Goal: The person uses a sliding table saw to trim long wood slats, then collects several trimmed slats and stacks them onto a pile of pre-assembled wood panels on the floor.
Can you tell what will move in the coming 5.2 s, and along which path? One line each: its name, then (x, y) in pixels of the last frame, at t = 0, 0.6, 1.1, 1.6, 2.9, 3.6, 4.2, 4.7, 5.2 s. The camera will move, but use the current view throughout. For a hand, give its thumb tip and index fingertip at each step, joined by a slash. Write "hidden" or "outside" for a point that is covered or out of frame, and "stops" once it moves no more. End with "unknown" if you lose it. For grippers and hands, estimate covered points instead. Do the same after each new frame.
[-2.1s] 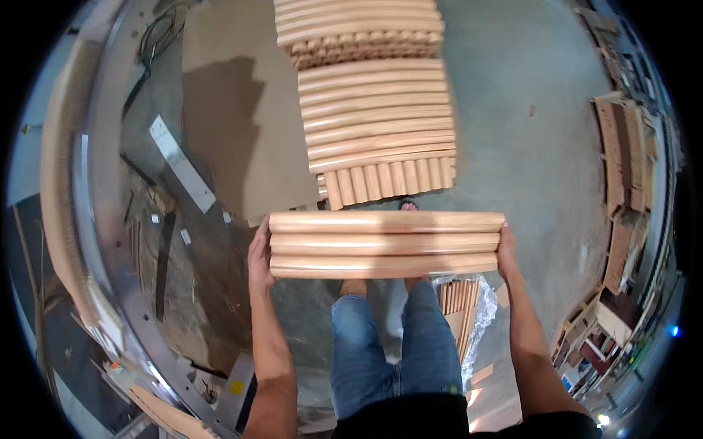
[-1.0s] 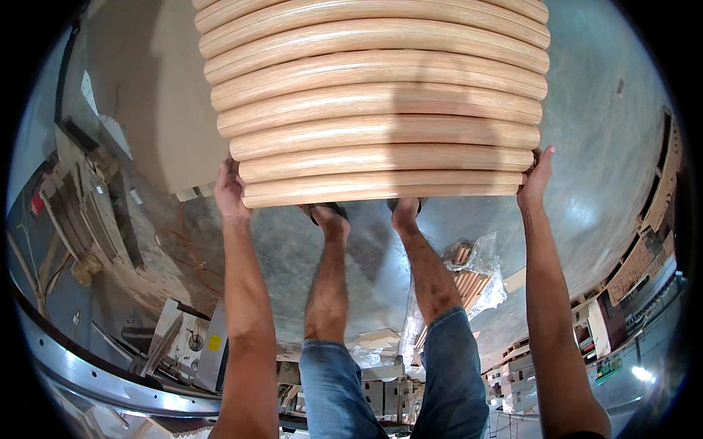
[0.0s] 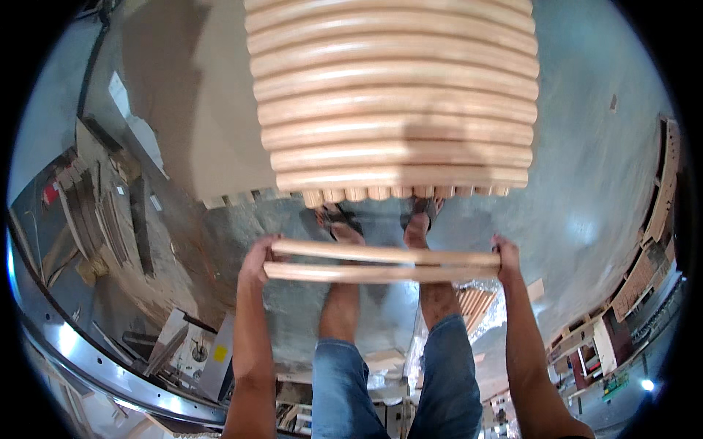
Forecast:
pair of rounded wood slats: (382, 264) (394, 191) (444, 77) (432, 86) (442, 80) stops
left hand: (273, 234)/(281, 236) (306, 77)/(313, 87) outside/(413, 3) (430, 68)/(409, 63) (399, 222)/(395, 224) (398, 210)/(394, 215) (403, 211)/(398, 216) (414, 220)/(408, 223) (418, 220)/(404, 209)
right hand: (496, 235)/(493, 240) (483, 263)/(471, 263) (470, 211)/(464, 212) (447, 202)/(433, 208) outside (306, 37)/(303, 6) (305, 86)/(298, 53) (308, 130)/(293, 100) (323, 167)/(304, 145)

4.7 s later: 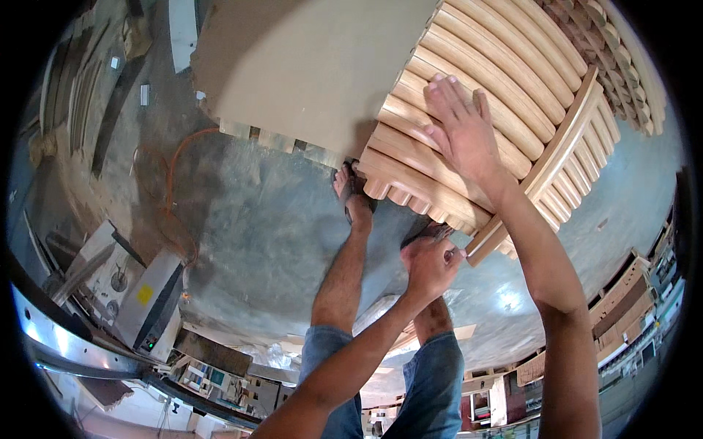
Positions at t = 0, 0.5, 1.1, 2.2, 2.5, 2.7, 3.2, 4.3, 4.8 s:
pair of rounded wood slats: (548, 165) (548, 165) (548, 165) (548, 165) (548, 165) (548, 165) (543, 159) (569, 175) (589, 201)
left hand: (460, 252)/(450, 251) (459, 252)/(444, 235) (445, 244)/(432, 225) (460, 227)/(450, 213) (446, 233)/(438, 225) (455, 257)/(445, 244) (456, 235)/(453, 242) (544, 189)/(543, 158) (550, 215)/(565, 182)
right hand: (430, 124)/(436, 87) (415, 165)/(409, 132) (451, 164)/(443, 144) (554, 51)/(559, 38) (570, 100)/(583, 96) (515, 233)/(516, 234) (471, 240)/(460, 237) (479, 259)/(466, 243) (497, 268)/(489, 254)

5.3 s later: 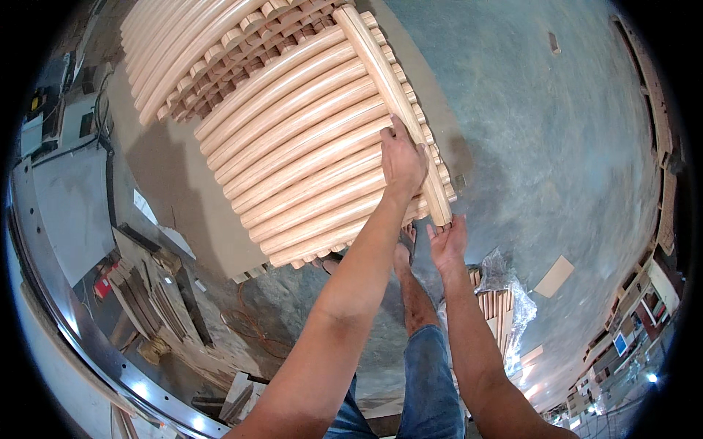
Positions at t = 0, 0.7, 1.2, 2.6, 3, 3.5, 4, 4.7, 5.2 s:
bundle of rounded wood slats: hidden hidden hidden (195, 428) (195, 428) (195, 428) (198, 419) outside outside
left hand: (421, 148)/(390, 118) (345, 358)/(342, 348) (350, 395)/(350, 390) (367, 416)/(373, 409) (317, 430)/(322, 424) outside (218, 437)/(221, 428) outside outside
right hand: (462, 214)/(446, 207) (495, 259)/(487, 257) (491, 207)/(477, 212) (402, 341)/(410, 314) (275, 375)/(284, 357) (180, 430)/(178, 419) (152, 396)/(151, 381) outside/(207, 438) outside

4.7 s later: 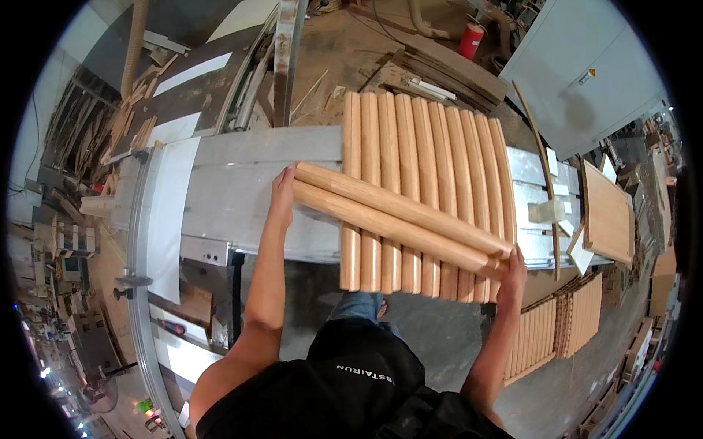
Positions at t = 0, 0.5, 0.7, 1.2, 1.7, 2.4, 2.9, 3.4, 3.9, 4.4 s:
bundle of rounded wood slats: (400, 219) (334, 255) (313, 228) (333, 194) (337, 192) (326, 194) (329, 197) (325, 204) (328, 209) (319, 221)
left hand: (294, 165)/(302, 162) (304, 145)/(306, 145) (304, 128)/(306, 124) (348, 99)/(353, 98) (362, 100)/(369, 103) (334, 93)/(337, 101) (341, 102)/(350, 108) (332, 104)/(343, 111) (333, 105)/(343, 112) (312, 99)/(324, 106)
right hand: (517, 250)/(513, 243) (407, 354)/(405, 343) (374, 336)/(364, 329) (361, 303)/(350, 286) (364, 307)/(361, 291) (365, 320)/(364, 303) (357, 320)/(353, 300) (360, 322)/(356, 303) (358, 321)/(369, 313) (358, 328)/(366, 317)

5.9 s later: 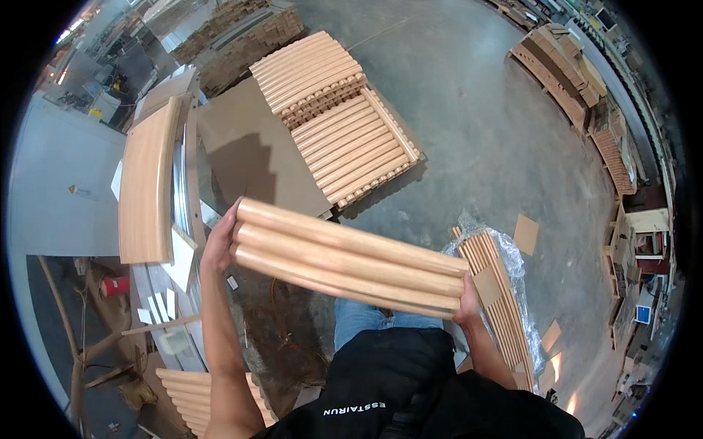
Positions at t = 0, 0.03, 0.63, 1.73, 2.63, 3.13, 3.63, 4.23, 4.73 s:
bundle of rounded wood slats: (347, 263) (347, 237) (360, 101) (368, 104) (372, 110) (374, 106) stops
left hand: (232, 213)/(245, 201) (236, 199)/(248, 189) (314, 112)/(318, 113) (348, 99)/(349, 98) (360, 132)/(348, 125) (360, 130)/(347, 123) (368, 142)/(355, 134) stops
right hand: (470, 273)/(453, 267) (471, 266)/(453, 260) (441, 193)/(431, 195) (416, 189)/(410, 190) (419, 182)/(409, 183) (423, 175)/(411, 174) (404, 144)/(409, 139) (393, 136)/(395, 129) (392, 136)/(394, 129)

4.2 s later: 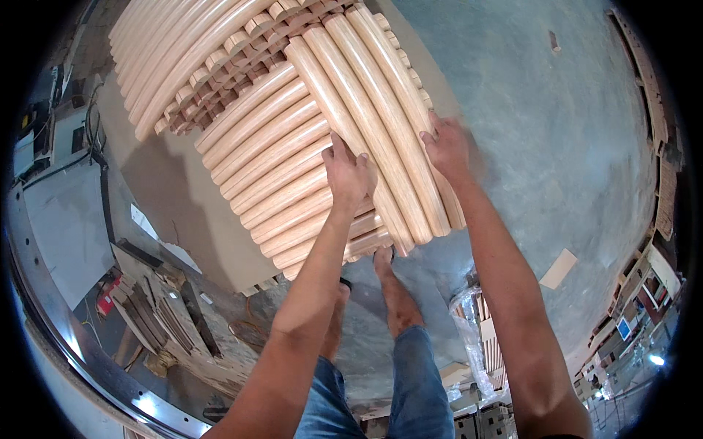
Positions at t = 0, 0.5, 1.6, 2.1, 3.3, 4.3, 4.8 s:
left hand: (362, 157)/(333, 131) (362, 162)/(332, 136) (352, 145)/(335, 124) (342, 266)/(327, 250) (379, 189)/(355, 170) (427, 413)/(430, 406) outside
right hand: (425, 135)/(432, 114) (422, 136)/(429, 114) (456, 238)/(432, 225) (448, 232)/(421, 216) (434, 123)/(438, 104) (401, 383)/(406, 366) (324, 406)/(331, 396)

